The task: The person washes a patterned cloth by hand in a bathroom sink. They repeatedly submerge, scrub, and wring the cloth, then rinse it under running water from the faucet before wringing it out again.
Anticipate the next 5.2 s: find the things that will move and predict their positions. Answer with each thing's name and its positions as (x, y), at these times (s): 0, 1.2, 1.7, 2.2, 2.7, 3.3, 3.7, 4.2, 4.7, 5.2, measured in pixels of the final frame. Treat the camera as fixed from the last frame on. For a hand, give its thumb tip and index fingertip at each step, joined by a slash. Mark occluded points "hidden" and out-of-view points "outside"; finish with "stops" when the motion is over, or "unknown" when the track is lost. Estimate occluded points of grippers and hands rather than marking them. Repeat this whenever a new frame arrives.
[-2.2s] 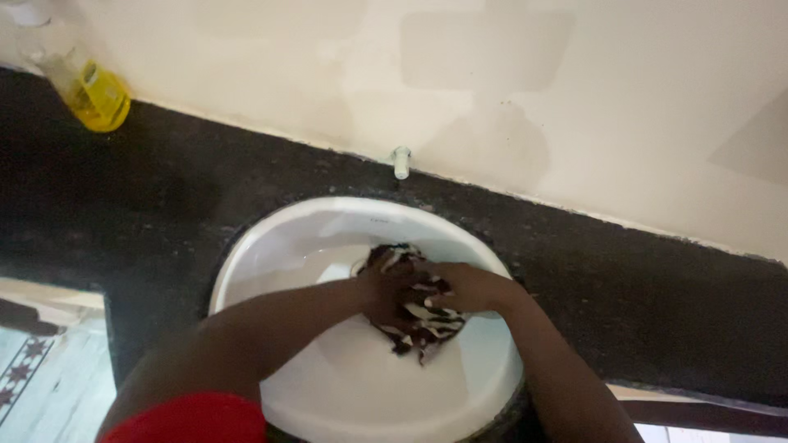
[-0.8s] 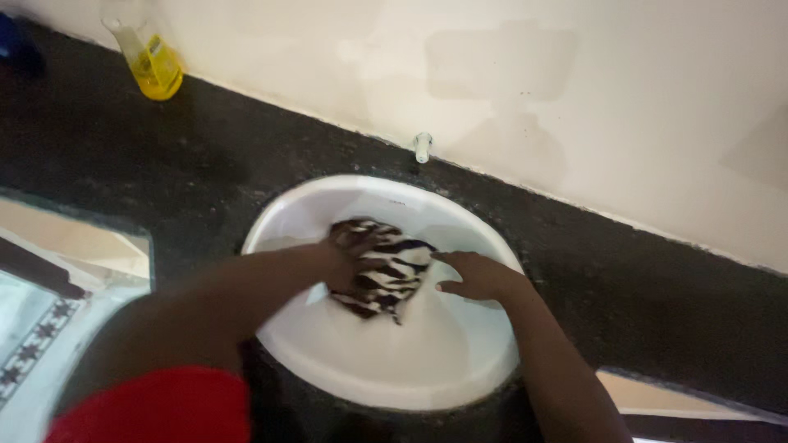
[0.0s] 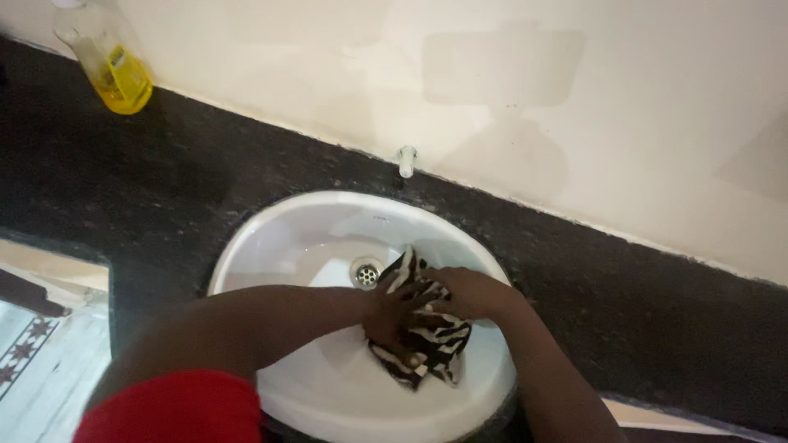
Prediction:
zebra-striped cloth: (419, 320) (350, 324) (340, 357) outside outside outside (189, 385) (259, 421) (403, 440) outside
left hand: (410, 370)/(440, 321) (343, 361)/(359, 293) (347, 389)/(353, 342) outside/(339, 419) outside/(341, 415) outside (194, 412)/(212, 336) outside/(289, 383) outside/(416, 417) outside/(451, 414)
right hand: (427, 307)/(422, 272) (352, 374)/(361, 303) (341, 395)/(341, 350) outside/(359, 422) outside/(352, 420) outside/(366, 436) (180, 439)/(234, 359) outside/(303, 399) outside/(436, 414) outside/(465, 408)

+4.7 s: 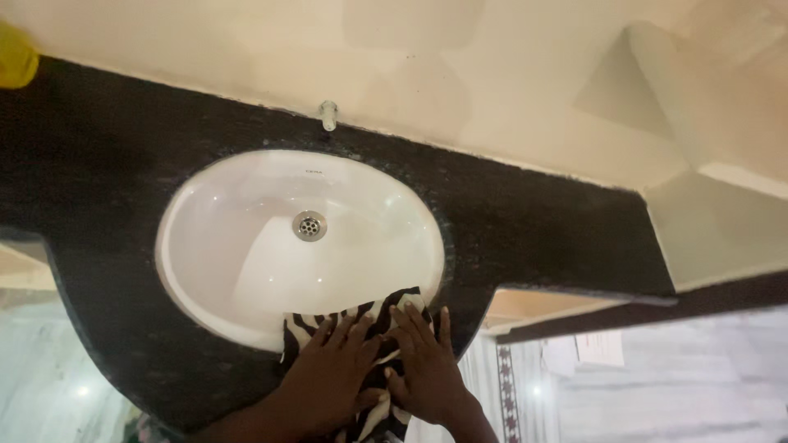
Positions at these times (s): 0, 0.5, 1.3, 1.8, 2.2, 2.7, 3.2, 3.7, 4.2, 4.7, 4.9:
zebra-striped cloth: (369, 359) (397, 360) (321, 386) (248, 389) (252, 391) (432, 342) (471, 220) (459, 236) (405, 350) (444, 318) (463, 264)
left hand: (384, 395)/(378, 339) (407, 401)/(407, 329) (328, 413)/(326, 349) (244, 383)/(248, 353) (243, 409)/(249, 347) (444, 343)/(443, 296) (477, 215)/(483, 185) (470, 236)/(479, 213) (417, 354)/(429, 309) (455, 312)/(464, 273) (471, 260)/(482, 229)
right hand: (390, 373)/(395, 335) (414, 376)/(419, 325) (331, 405)/(338, 353) (247, 387)/(255, 344) (256, 413)/(272, 347) (450, 350)/(452, 299) (480, 217)/(489, 185) (469, 243)/(491, 216) (423, 356)/(443, 316) (456, 313)/(474, 275) (473, 265)/(492, 232)

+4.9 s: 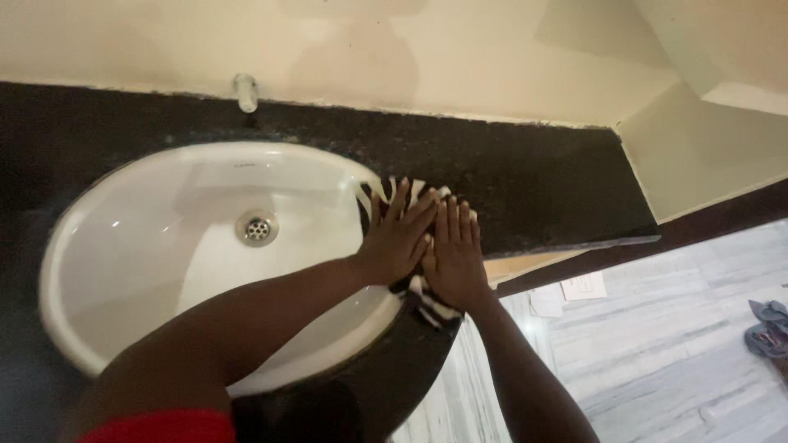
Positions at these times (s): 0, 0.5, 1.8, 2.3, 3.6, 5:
zebra-striped cloth: (419, 244) (421, 169) (178, 433) (53, 294) (123, 429) (186, 418)
left hand: (427, 238)/(435, 203) (428, 164)/(435, 138) outside/(179, 382) (46, 297)/(62, 246) (64, 442)/(72, 390) outside/(188, 409)
right hand: (429, 243)/(446, 204) (429, 169)/(446, 140) outside/(206, 374) (77, 299)/(122, 241) (202, 428)/(191, 377) outside/(222, 380)

